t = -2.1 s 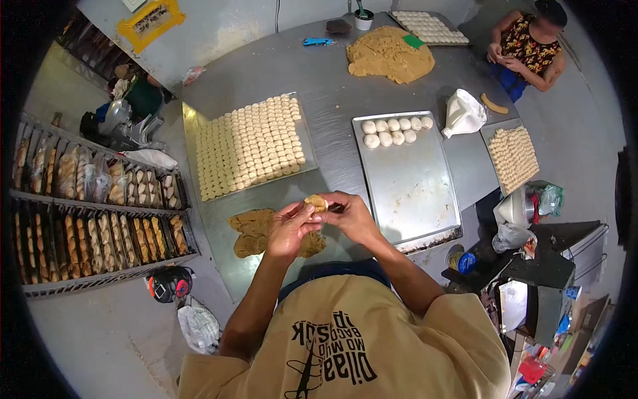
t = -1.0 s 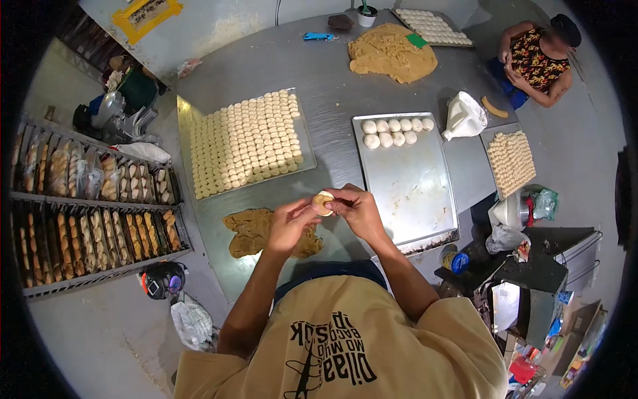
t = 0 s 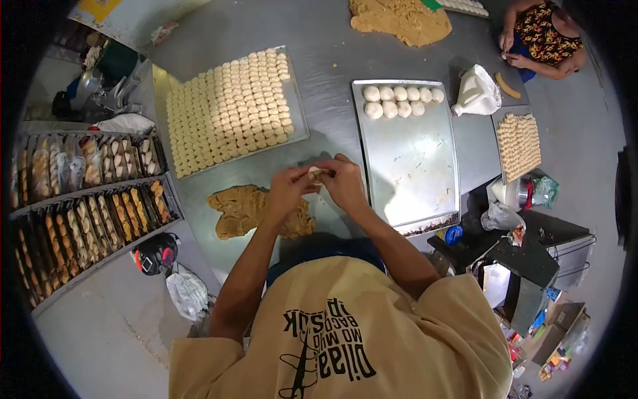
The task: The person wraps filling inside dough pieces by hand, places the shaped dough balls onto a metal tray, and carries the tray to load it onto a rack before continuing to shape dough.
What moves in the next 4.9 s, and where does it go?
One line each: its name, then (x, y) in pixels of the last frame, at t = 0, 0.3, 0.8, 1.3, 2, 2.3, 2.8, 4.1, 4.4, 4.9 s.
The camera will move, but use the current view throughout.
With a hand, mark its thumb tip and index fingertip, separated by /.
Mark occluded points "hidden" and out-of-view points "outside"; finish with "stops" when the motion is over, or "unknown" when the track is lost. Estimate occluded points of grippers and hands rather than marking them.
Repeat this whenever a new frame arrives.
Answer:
white dough piece: (316, 175) (317, 170) (316, 170) (323, 175) (320, 177) (322, 178) (319, 184) (447, 101) (436, 111) (436, 111)
left hand: (312, 173)/(316, 167) (316, 167)/(320, 166) (310, 170)/(309, 167) (317, 178)/(319, 166) (309, 197)/(321, 180) (291, 198)/(296, 183) (293, 190)/(294, 186) (364, 180)/(364, 176) (314, 216)/(314, 211) (237, 247)/(238, 244)
right hand: (322, 174)/(320, 163) (321, 169)/(321, 160) (316, 169)/(315, 164) (324, 173)/(321, 166) (328, 174)/(324, 154) (305, 154)/(315, 129) (319, 194)/(316, 183) (446, 102)/(451, 95) (334, 94)/(333, 90) (284, 83)/(285, 76)

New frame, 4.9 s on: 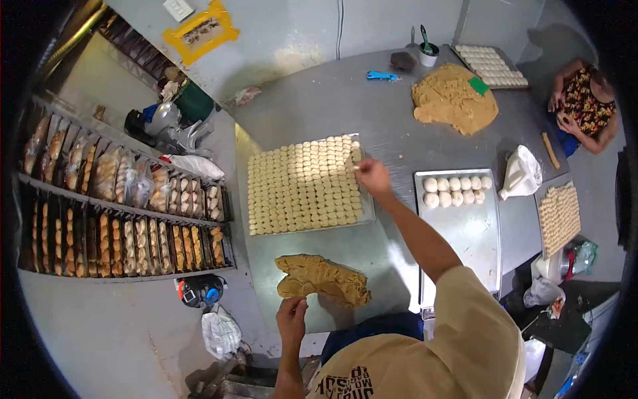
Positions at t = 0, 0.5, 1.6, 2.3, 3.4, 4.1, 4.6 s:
white dough piece: (356, 167) (364, 275) (353, 290) (343, 282) (349, 286) (365, 287) (374, 287)
left hand: (302, 302)/(302, 300) (351, 272)/(361, 266) (353, 289)/(356, 286) (344, 281)/(346, 279) (351, 284)/(352, 279) (363, 287)/(365, 279) (364, 285)/(369, 273)
right hand: (357, 172)/(358, 165) (373, 278)/(370, 266) (360, 305)/(358, 297) (362, 306)/(359, 296) (395, 276)/(393, 287) (399, 261)/(396, 268) (378, 302)/(382, 283)

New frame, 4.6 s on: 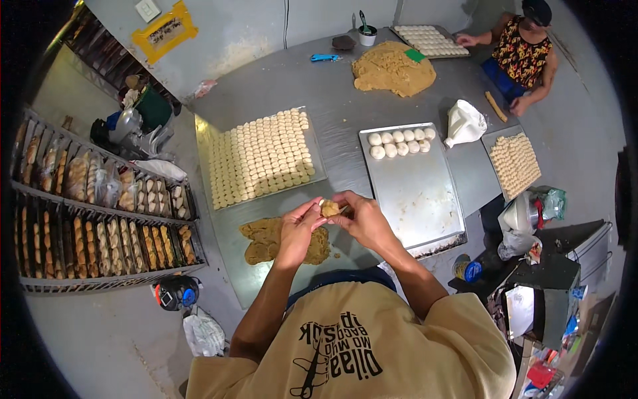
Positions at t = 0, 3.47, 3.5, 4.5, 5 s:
left hand: (317, 205)/(322, 199) (321, 209)/(329, 204) (321, 209)/(329, 204) (328, 211)/(336, 202) (335, 199)/(338, 196)
right hand: (334, 220)/(334, 202) (334, 218)/(330, 200) (335, 217)/(331, 199) (330, 212)/(329, 197) (338, 198)/(336, 189)

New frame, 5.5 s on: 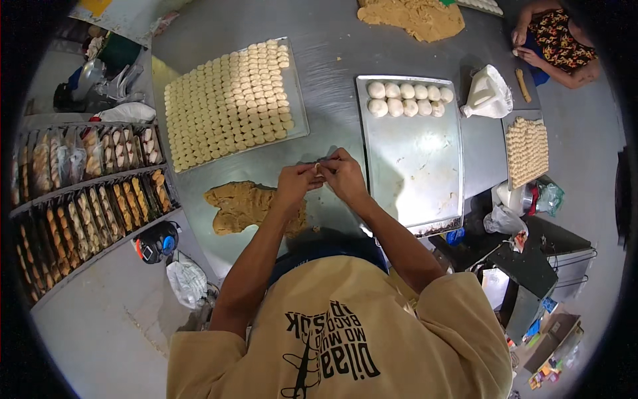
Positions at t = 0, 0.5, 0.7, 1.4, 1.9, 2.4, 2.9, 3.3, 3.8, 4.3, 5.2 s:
white dough piece: (319, 171) (320, 170) (318, 174) (320, 173) (326, 174) (318, 181) (318, 181) (365, 155) (461, 102) (450, 104) (448, 113)
left hand: (317, 167)/(322, 168) (312, 175)/(314, 168) (315, 179)/(316, 165) (317, 174)/(320, 166) (313, 189)/(318, 173) (291, 200)/(296, 182) (272, 219)/(272, 214) (330, 186)/(331, 182) (384, 181)/(383, 177) (363, 187)/(362, 184) (222, 206)/(223, 205)
right hand: (321, 172)/(320, 164) (318, 172)/(320, 165) (316, 175)/(317, 172) (323, 180)/(316, 149) (332, 179)/(327, 152) (321, 163)/(322, 138) (323, 163)/(328, 141) (369, 165)/(368, 152) (472, 117)/(473, 110) (457, 102)/(459, 102) (276, 72)/(275, 63)

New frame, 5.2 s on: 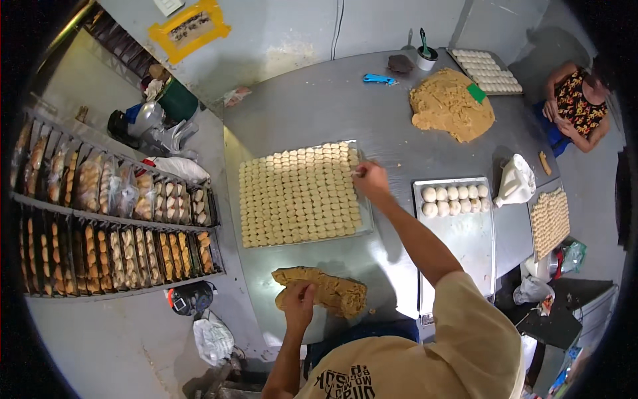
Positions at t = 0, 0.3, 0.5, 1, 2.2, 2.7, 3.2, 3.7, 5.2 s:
white dough piece: (356, 173) (365, 234) (375, 269) (357, 307) (344, 315) (347, 310) (353, 308) (370, 309) (324, 315)
left hand: (312, 286)/(311, 285) (344, 248)/(355, 250) (364, 272)/(370, 266) (357, 312)/(358, 304) (348, 315)/(347, 312) (350, 309)/(351, 306) (356, 308)/(355, 305) (370, 309)/(372, 304) (318, 317)/(323, 308)
right hand: (359, 177)/(358, 169) (372, 239)/(374, 216) (385, 280)/(389, 253) (374, 300)/(369, 291) (374, 323)/(378, 310) (408, 303)/(405, 297) (392, 288)/(392, 293) (405, 277)/(402, 292) (347, 308)/(348, 290)

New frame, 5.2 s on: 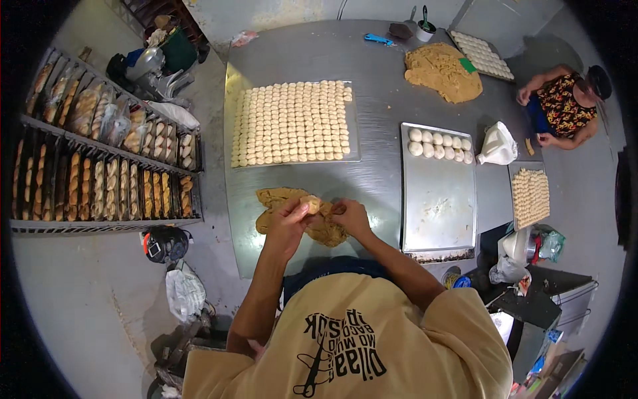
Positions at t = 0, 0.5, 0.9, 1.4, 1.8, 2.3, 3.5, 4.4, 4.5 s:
white dough piece: (310, 204) (349, 199) (382, 204) (383, 195) (380, 190) (375, 192) (374, 185) stops
left hand: (304, 204)/(309, 197) (346, 204)/(343, 190) (373, 204)/(373, 194) (383, 203)/(387, 189) (375, 194)/(379, 184) (368, 195)/(368, 183) (372, 180)/(373, 182) (377, 191)/(377, 179) (378, 192)/(378, 179)
right hand: (330, 221)/(332, 203) (353, 211)/(349, 196) (387, 207)/(383, 187) (384, 197)/(381, 188) (379, 199)/(379, 180) (382, 193)/(380, 176) (376, 184)/(377, 181) stops

